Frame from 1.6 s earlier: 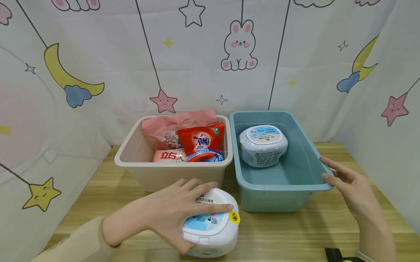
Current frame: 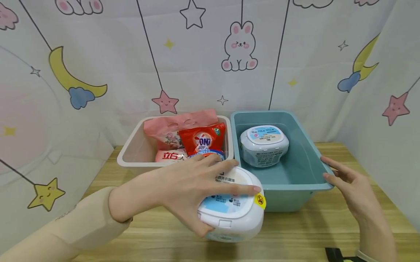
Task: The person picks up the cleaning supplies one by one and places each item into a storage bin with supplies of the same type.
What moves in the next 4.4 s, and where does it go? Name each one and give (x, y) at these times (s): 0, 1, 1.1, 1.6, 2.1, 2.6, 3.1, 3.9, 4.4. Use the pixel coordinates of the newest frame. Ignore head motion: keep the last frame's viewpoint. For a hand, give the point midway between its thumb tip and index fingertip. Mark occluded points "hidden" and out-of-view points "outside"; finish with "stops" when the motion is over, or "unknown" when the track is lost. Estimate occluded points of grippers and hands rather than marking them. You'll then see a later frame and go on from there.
white and blue laundry pod tub: (228, 205) (237, 187) (240, 184) (252, 170) (264, 158) (270, 153) (274, 147) (281, 153) (280, 158)
left hand: (231, 209) (248, 187) (250, 183) (262, 168) (273, 154) (280, 148) (284, 141) (291, 147) (291, 156)

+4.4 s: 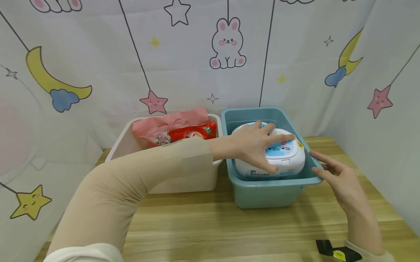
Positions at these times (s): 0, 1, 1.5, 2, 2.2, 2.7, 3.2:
white and blue laundry pod tub: (270, 154) (270, 160) (269, 165) (267, 167) (267, 168) (267, 168) hidden
left hand: (280, 152) (283, 159) (282, 166) (279, 169) stops

